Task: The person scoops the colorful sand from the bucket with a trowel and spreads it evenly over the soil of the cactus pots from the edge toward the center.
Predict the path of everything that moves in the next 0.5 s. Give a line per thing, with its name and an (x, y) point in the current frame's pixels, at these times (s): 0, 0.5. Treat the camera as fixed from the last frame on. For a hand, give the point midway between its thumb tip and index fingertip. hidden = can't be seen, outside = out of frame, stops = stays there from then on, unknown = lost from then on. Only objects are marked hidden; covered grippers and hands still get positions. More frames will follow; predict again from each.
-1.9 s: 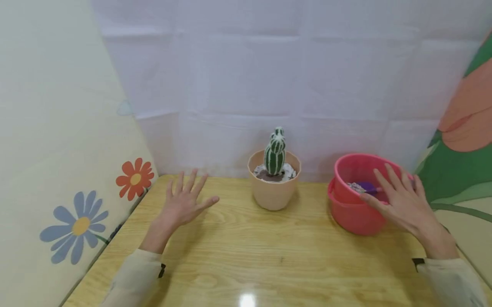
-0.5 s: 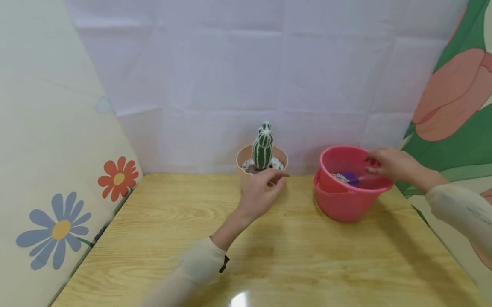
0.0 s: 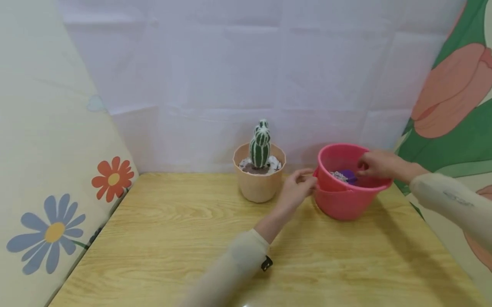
left hand: (298, 173) (304, 164)

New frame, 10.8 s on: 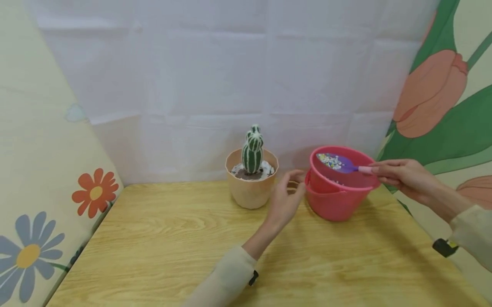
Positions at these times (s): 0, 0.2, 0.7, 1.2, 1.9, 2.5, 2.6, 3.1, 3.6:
purple trowel with pink handle: (347, 166) (344, 166) (329, 161) (314, 158) (297, 150) (290, 149) (289, 150) (285, 152) (280, 152)
left hand: (287, 177) (281, 179) (253, 179) (223, 166) (218, 165) stops
right hand: (352, 166) (347, 166) (333, 161) (318, 157) (298, 152) (288, 152) (287, 152) (280, 153) (275, 153)

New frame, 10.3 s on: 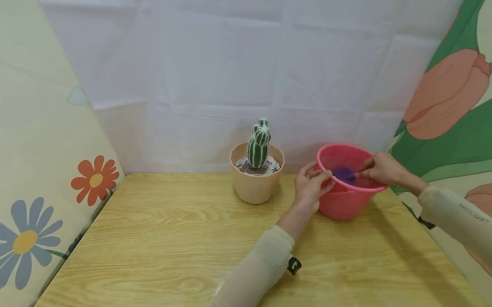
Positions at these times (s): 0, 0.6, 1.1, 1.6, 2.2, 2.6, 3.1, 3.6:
right hand: (339, 174) (337, 175) (338, 176) (341, 177) (341, 167) (335, 170) (343, 172) (351, 172)

